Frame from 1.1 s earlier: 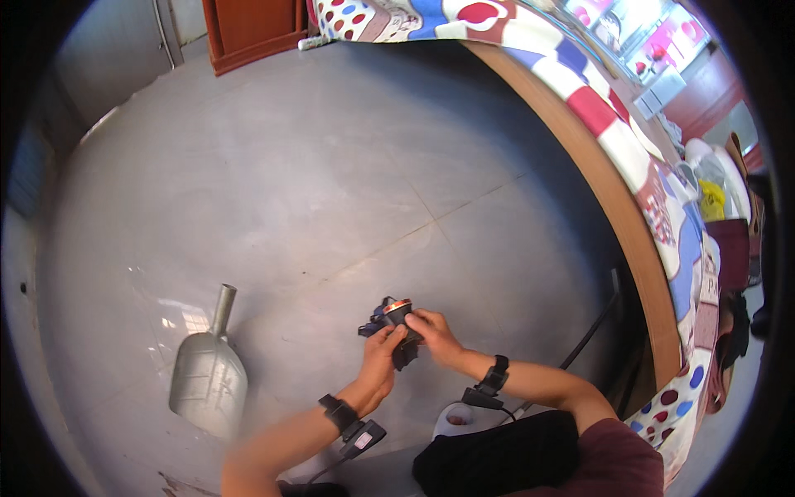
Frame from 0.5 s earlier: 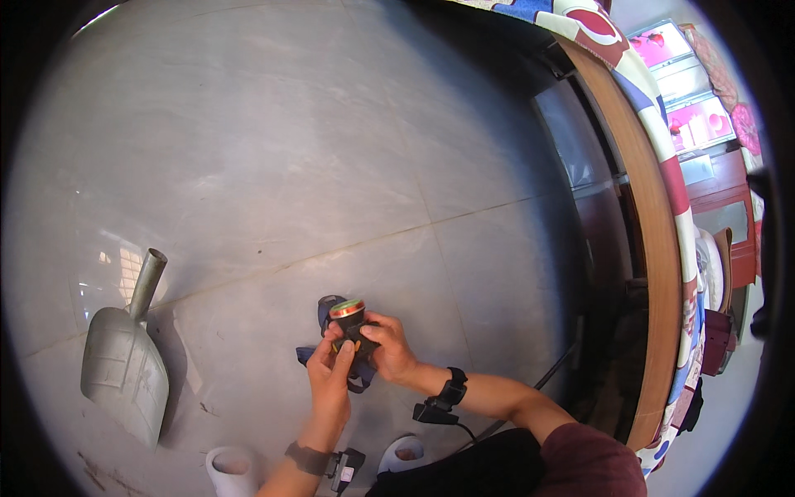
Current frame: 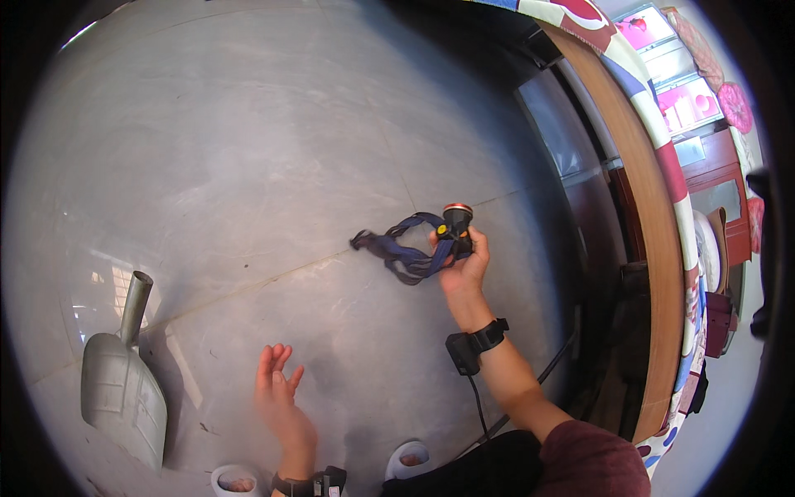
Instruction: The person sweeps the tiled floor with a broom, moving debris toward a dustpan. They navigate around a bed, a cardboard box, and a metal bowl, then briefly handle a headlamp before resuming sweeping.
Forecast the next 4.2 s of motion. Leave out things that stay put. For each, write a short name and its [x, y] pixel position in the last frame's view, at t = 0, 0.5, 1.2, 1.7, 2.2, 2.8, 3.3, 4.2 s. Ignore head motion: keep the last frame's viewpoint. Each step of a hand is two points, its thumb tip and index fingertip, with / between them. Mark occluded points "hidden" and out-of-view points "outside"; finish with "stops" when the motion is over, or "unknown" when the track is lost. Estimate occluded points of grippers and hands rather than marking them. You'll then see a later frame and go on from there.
black headlamp with blue strap: [456, 227] [475, 233] [468, 220] [462, 218] [455, 215] [465, 214] [459, 211] [456, 212]
right hand: [472, 228]/[452, 224] [490, 234]/[474, 225] [490, 225]/[464, 217] [484, 223]/[458, 215] [480, 220]/[452, 213] [487, 220]/[463, 210] [480, 220]/[457, 211] [481, 220]/[455, 212]

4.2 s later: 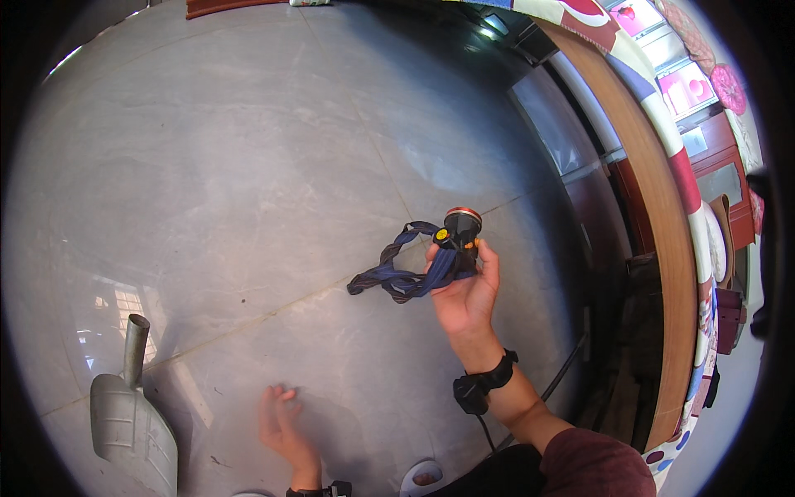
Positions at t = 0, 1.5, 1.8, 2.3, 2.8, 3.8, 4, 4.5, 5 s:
black headlamp with blue strap: [458, 232] [456, 228] [417, 250] [389, 254] [366, 228] [316, 222] [299, 207] [279, 167] [280, 163]
left hand: [279, 401]/[271, 387] [279, 401]/[272, 388] [281, 402]/[274, 387] [289, 402]/[280, 386] [293, 402]/[283, 387] [304, 405]/[290, 389] stops
right hand: [485, 239]/[457, 232] [484, 238]/[451, 226] [452, 251]/[414, 244] [423, 252]/[383, 249] [403, 225]/[365, 222] [342, 219]/[310, 215] [324, 203]/[298, 198] [299, 161]/[279, 161] [302, 153]/[281, 153]

